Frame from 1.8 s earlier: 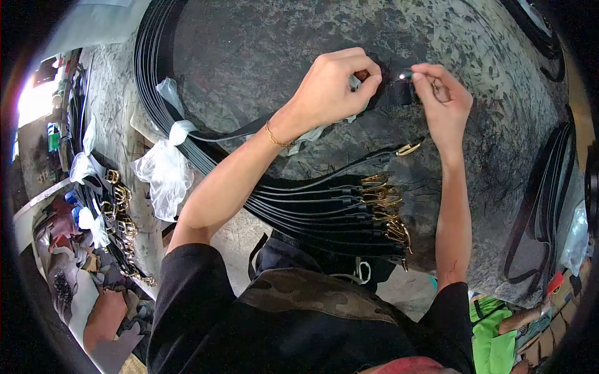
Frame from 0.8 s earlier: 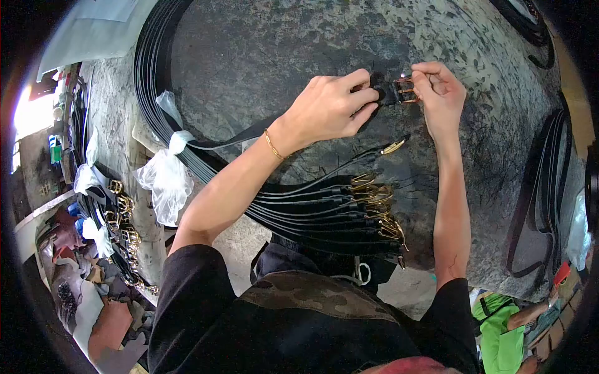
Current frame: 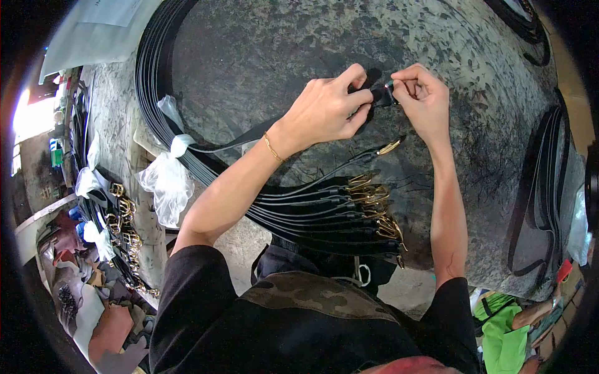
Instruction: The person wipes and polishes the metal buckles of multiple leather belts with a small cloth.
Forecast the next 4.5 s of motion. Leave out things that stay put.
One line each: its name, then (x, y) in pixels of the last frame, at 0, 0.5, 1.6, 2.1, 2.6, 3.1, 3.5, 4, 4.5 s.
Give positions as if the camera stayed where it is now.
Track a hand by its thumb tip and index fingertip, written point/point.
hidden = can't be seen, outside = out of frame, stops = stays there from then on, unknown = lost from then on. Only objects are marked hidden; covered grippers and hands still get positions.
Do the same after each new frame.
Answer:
small grey cloth: hidden hidden (317, 136) (315, 141) (279, 145) (284, 142) (298, 145) (314, 149) (315, 148)
small lighter: (395, 85) (409, 75) (386, 95) (416, 75) (434, 65) (439, 65) (410, 86) (397, 95) (402, 95)
left hand: (363, 108)/(365, 102) (362, 106)/(374, 96) (363, 91)/(361, 86) (370, 97)/(370, 86) (391, 111)/(392, 106) (389, 112)/(396, 103) (378, 94)/(379, 88) (373, 84)/(369, 80) (370, 81)/(367, 76)
right hand: (395, 83)/(393, 79) (412, 72)/(409, 67) (387, 97)/(385, 92) (420, 72)/(418, 65) (442, 67)/(437, 59) (446, 68)/(443, 60) (414, 80)/(415, 78) (397, 93)/(402, 93) (402, 89)/(404, 89)

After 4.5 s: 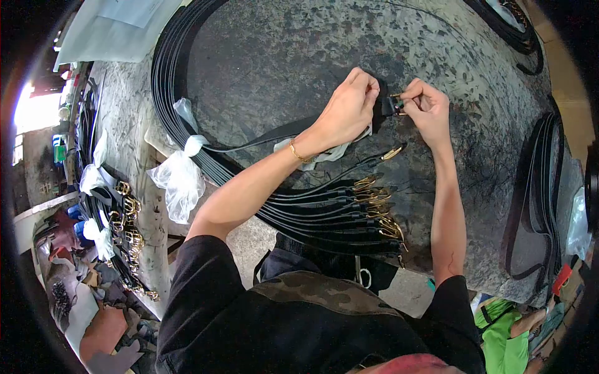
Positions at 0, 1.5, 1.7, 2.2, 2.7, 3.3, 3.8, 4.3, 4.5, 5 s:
black leather belt with gold buckle: (386, 106) (395, 108) (405, 109) (398, 118) (398, 118) (396, 117) (395, 117) (394, 113) (394, 110) (394, 104)
small grey cloth: (324, 152) (381, 133) (379, 128) (379, 151) (377, 150) (372, 146) (371, 150) (359, 146) (353, 150) (338, 161)
small lighter: (402, 106) (433, 88) (433, 89) (433, 89) (432, 88) (432, 88) (432, 87) (432, 88) (432, 87) (423, 85)
left hand: (374, 93)/(372, 89) (388, 123)/(395, 114) (379, 111)/(381, 102) (378, 142)/(368, 143) (387, 133)/(387, 124) (388, 137)/(378, 126) (381, 144)/(363, 143) (376, 131)/(371, 119) (378, 129)/(371, 115) (375, 116)/(384, 115)
right hand: (402, 100)/(404, 100) (438, 87)/(437, 86) (437, 87)/(438, 86) (438, 86)/(438, 88) (438, 85)/(438, 86) (438, 85)/(439, 86) (438, 84)/(438, 85) (437, 84)/(436, 86) (438, 83)/(438, 85) (430, 84)/(430, 80)

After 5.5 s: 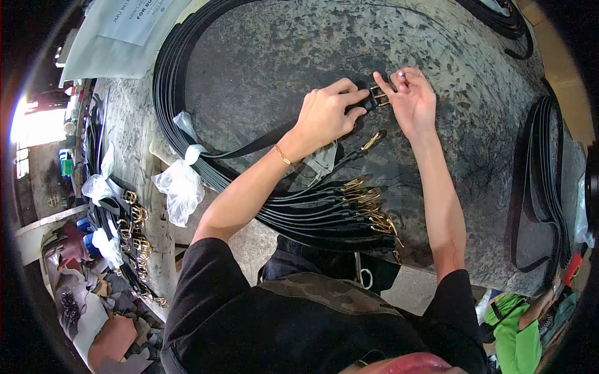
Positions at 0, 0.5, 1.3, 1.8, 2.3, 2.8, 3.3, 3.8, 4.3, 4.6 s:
black leather belt with gold buckle: (370, 98) (368, 98) (352, 109) (352, 110) (352, 108) (353, 108) (353, 107) (363, 100) stops
small grey cloth: (324, 156) (323, 161) (313, 154) (312, 155) (313, 155) (312, 155) (312, 154) (309, 154) (326, 150) (324, 152)
small lighter: (402, 75) (403, 75) (367, 105) (366, 105) (365, 103) (365, 102) (366, 102) (376, 90) (394, 76) (396, 77)
left hand: (362, 110)/(363, 99) (364, 111)/(365, 107) (342, 104)/(341, 101) (344, 106)/(342, 102) (345, 106)/(342, 103) (345, 105)/(342, 102) (345, 105)/(342, 101) (340, 129)/(340, 116) (356, 115)/(360, 109) (352, 126)/(359, 118)
right hand: (407, 76)/(407, 74) (408, 74)/(406, 74) (369, 104)/(368, 100) (368, 105)/(367, 100) (366, 104)/(365, 99) (366, 103)/(365, 98) (367, 105)/(365, 99) (376, 90)/(375, 87) (401, 74)/(397, 70) (402, 74)/(398, 70)

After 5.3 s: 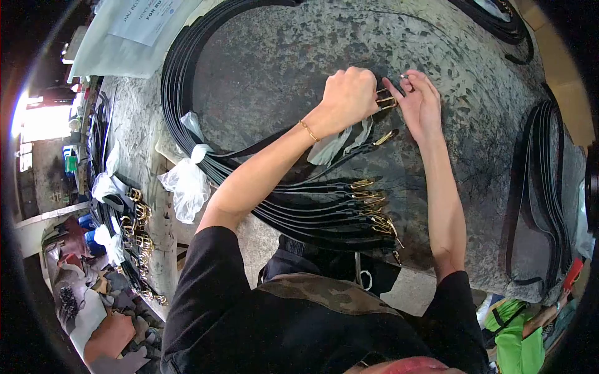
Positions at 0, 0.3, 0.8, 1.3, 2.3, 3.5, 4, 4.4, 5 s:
small lighter: (406, 77) (408, 76) (394, 83) (395, 84) (402, 79) (405, 78) (389, 84) (395, 80) (386, 84)
left hand: (373, 96)/(365, 93) (369, 95)/(365, 91) (367, 92)/(362, 83) (366, 94)/(365, 87) (372, 97)/(372, 97) (368, 92)/(371, 91) (354, 86)/(356, 83) (367, 95)/(366, 81) (362, 91)/(360, 90)
right hand: (412, 76)/(410, 72) (413, 78)/(411, 73) (396, 81)/(394, 78) (396, 82)/(393, 80) (407, 77)/(404, 75) (410, 78)/(407, 75) (392, 82)/(390, 79) (402, 78)/(398, 76) (391, 82)/(389, 80)

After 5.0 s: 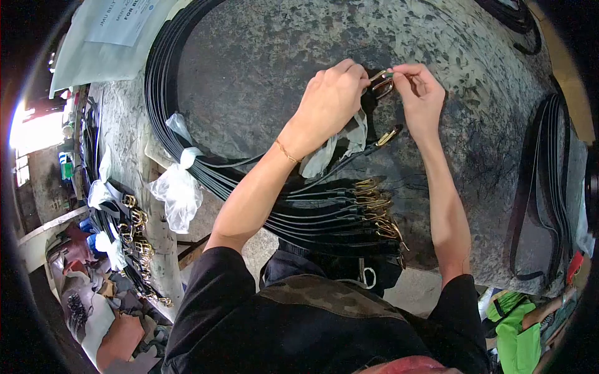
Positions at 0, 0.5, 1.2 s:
small lighter: (390, 74) (391, 68) (370, 81)
left hand: (363, 83)/(361, 81) (356, 76)/(355, 75) (350, 88)/(349, 89)
right hand: (396, 72)/(393, 69) (399, 68)/(396, 63) (373, 82)/(372, 77)

